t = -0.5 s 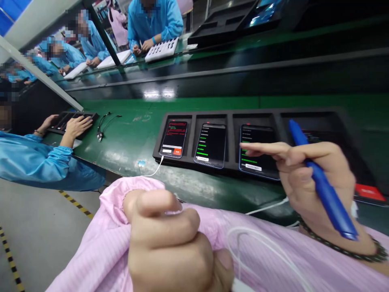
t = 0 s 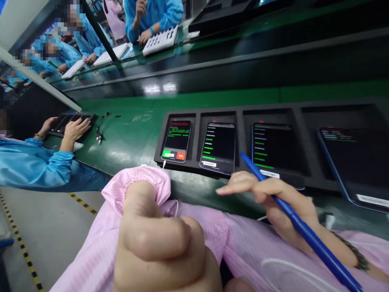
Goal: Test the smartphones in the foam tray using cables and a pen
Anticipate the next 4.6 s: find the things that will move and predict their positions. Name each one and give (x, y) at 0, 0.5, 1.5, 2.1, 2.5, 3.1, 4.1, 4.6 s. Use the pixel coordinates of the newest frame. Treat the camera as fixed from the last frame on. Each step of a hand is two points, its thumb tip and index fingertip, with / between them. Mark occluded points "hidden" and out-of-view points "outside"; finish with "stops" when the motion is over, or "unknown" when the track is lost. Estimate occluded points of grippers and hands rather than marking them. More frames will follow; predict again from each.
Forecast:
blue pen: (298, 223) (287, 212) (255, 158) (313, 193) (302, 164) (313, 180) (220, 167) (201, 157)
white earphone cable: (198, 212) (164, 163) (218, 249) (204, 241) (204, 241) (204, 241) (174, 217) (173, 213)
right hand: (263, 210)/(259, 208) (289, 226)/(232, 194) (240, 142)/(233, 141) (283, 170)/(272, 168) (276, 155)/(277, 151) (275, 165)/(276, 162) (189, 156)/(181, 152) (186, 145)/(183, 145)

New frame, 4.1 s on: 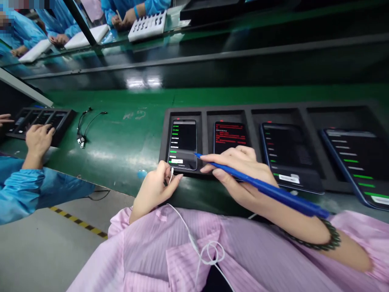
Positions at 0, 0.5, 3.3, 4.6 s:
blue pen: (258, 184) (220, 166) hidden outside
white earphone cable: (193, 242) (190, 234) (187, 260) (231, 252)
bunch of white charging cables: (253, 216) (253, 216) (253, 216) (286, 223)
left hand: (179, 176)/(167, 178) (174, 172)/(165, 182) (167, 169)/(160, 174) (321, 258)/(294, 245)
right hand: (211, 167)/(198, 162) (200, 151)/(192, 150) unknown

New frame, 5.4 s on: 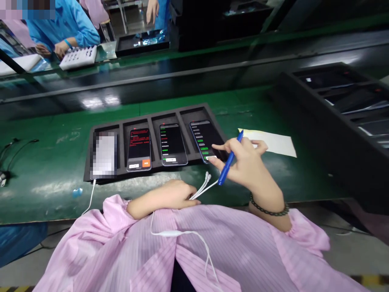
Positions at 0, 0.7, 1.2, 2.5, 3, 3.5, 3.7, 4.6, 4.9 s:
blue pen: (231, 158) (218, 138) (235, 176) (191, 192) (162, 203) (109, 179) (117, 175) (126, 162) (153, 143)
white earphone cable: (170, 234) (170, 234) (170, 234) (170, 234) (170, 234) (157, 225) (154, 226) (149, 231) (152, 230)
bunch of white charging cables: (204, 187) (205, 185) (208, 186) (188, 186) (157, 190) hidden hidden hidden (191, 193)
left hand: (200, 205)/(190, 203) (205, 204)/(189, 200) (210, 200)/(196, 200) (113, 172)/(104, 161) (113, 173)/(102, 156) (102, 182)/(98, 191) (102, 181)/(99, 190) (108, 184)/(114, 196) (131, 176)/(133, 187)
right hand: (207, 155)/(220, 154) (199, 140)/(213, 136) (215, 168)/(231, 173) (177, 181)/(188, 189) (150, 190)/(156, 199) (100, 202)/(98, 178) (103, 189)/(104, 171) (109, 165)/(118, 158) (137, 150)/(149, 143)

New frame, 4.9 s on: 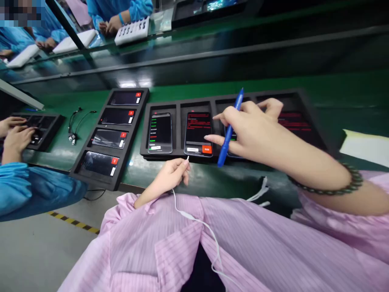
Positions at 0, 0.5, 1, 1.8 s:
blue pen: (230, 128) (210, 115) (205, 112) (237, 231)
left hand: (192, 160)/(187, 172) (193, 156)/(189, 169) (193, 164)/(188, 164) (156, 152)/(143, 145)
right hand: (206, 133)/(220, 128) (195, 122)/(203, 114) (196, 118)/(200, 112) (205, 219)/(192, 237)

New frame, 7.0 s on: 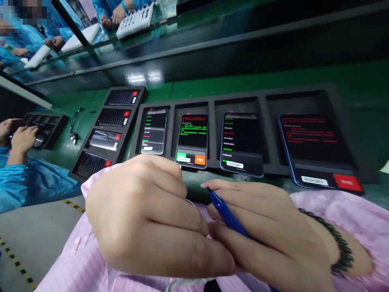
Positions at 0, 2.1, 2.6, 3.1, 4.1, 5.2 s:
blue pen: (230, 217) (225, 161) (218, 152) (219, 151) (210, 150) (205, 160)
white earphone cable: (198, 213) hidden (178, 192) (183, 197) (180, 205) (186, 206)
right hand: (218, 215)/(213, 234) (209, 151)/(205, 146) (200, 140)/(194, 135) (213, 139)/(205, 141) (211, 143)/(202, 143) (206, 151)/(196, 151)

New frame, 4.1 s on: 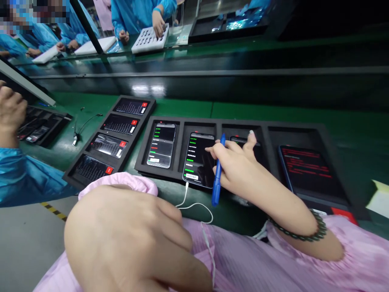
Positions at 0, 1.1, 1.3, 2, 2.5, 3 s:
blue pen: (219, 170) (214, 180) (225, 185) (232, 175) (226, 176) (220, 176)
white earphone cable: (207, 231) (207, 231) (211, 218) (206, 209) (204, 205) (204, 205)
right hand: (220, 163)/(211, 162) (215, 170)/(205, 169) (220, 170)/(211, 171) (230, 163)/(220, 163) (227, 165)/(210, 161) (215, 165)/(206, 163)

